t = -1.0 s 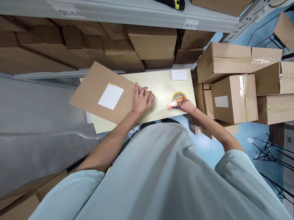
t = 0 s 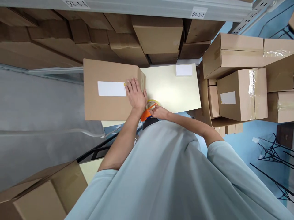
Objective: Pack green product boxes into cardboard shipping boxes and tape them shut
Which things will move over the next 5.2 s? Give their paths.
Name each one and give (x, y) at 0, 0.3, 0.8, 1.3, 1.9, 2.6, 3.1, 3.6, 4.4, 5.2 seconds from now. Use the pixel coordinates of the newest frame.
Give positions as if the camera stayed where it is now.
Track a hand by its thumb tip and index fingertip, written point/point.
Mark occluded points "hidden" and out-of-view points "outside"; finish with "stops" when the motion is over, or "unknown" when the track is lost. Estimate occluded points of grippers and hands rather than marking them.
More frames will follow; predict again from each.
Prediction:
flat cardboard shipping box with white labels: (113, 90) (116, 89) (122, 97) (119, 100) (117, 97) (122, 90) (123, 92) (123, 93) (120, 100) (106, 101)
orange and blue tape dispenser: (149, 111) (151, 114) (187, 90) (162, 86) (156, 107) (160, 110) (184, 88) (173, 87) (167, 70) hidden
left hand: (145, 89)/(136, 78) (143, 94)/(142, 81) (147, 109)/(150, 98) (142, 100)/(142, 91) (151, 89)/(152, 81) (155, 95)/(156, 86) (157, 100)/(158, 90) (160, 101)/(160, 92) (160, 93)/(159, 82) (106, 13)/outside
right hand: (153, 113)/(150, 112) (155, 116)/(155, 113) (186, 98)/(188, 92) (165, 91)/(165, 87) (162, 108)/(158, 107) (166, 111)/(164, 111) (184, 95)/(186, 91) (174, 92)/(174, 90) (164, 74)/(170, 70) unknown

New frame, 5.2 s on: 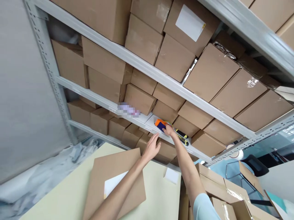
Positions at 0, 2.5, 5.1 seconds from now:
flat cardboard shipping box with white labels: (115, 183) (128, 186) (134, 189)
left hand: (159, 142)/(160, 134) (131, 196)/(130, 182) unknown

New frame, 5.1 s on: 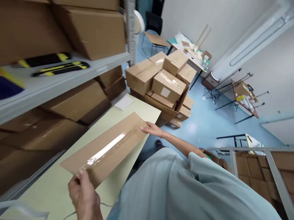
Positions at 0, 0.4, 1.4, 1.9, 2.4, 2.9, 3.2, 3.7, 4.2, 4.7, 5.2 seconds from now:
flat cardboard shipping box with white labels: (107, 150) (150, 133) (181, 123) (178, 120) (181, 119) stops
right hand: (139, 128)/(139, 124) (179, 123)/(177, 123) (192, 122)/(190, 124) (186, 120)/(186, 121) (189, 121)/(187, 121) (164, 118)/(160, 119) (127, 137)/(119, 139) outside outside outside (241, 199)/(238, 190)

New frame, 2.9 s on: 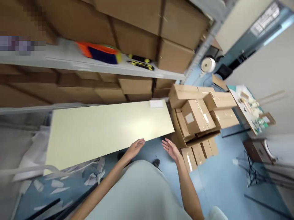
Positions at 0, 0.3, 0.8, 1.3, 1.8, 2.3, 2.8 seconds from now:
left hand: (146, 142)/(145, 141) (58, 147)/(77, 141) unknown
right hand: (168, 142)/(165, 139) (120, 128)/(118, 125) outside outside unknown

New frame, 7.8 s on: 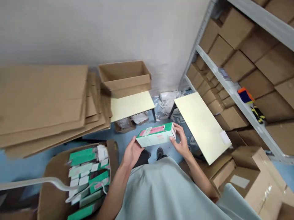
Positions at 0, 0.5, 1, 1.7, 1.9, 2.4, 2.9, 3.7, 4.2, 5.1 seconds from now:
green product box with pink bottle picture: (156, 135) (188, 120) (189, 104) (203, 105) (205, 107) (207, 106) (206, 102) (203, 100) stops
left hand: (135, 136)/(142, 134) (175, 116)/(175, 118) (180, 103)/(177, 102) (197, 101)/(195, 104) (200, 106)/(199, 108) (201, 109)/(200, 104) (202, 100)/(200, 103) (198, 98)/(196, 99) stops
right hand: (170, 138)/(170, 129) (197, 125)/(200, 121) (201, 106)/(202, 107) (213, 105)/(213, 106) (215, 106)/(215, 107) (210, 104)/(218, 108) (210, 102)/(217, 106) (206, 99)/(211, 103) (204, 99)/(209, 103) (204, 99)/(208, 103)

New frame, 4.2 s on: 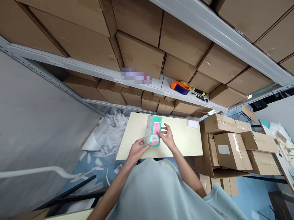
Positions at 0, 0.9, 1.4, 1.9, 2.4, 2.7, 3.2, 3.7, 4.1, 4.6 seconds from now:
right hand: (156, 132)/(162, 124) (156, 134)/(162, 125) (156, 137)/(163, 125) (151, 136)/(161, 123) (153, 137)/(160, 123) (150, 136)/(161, 122) (154, 137)/(160, 125) (150, 137)/(161, 123) (156, 136)/(158, 126) (149, 137)/(160, 123)

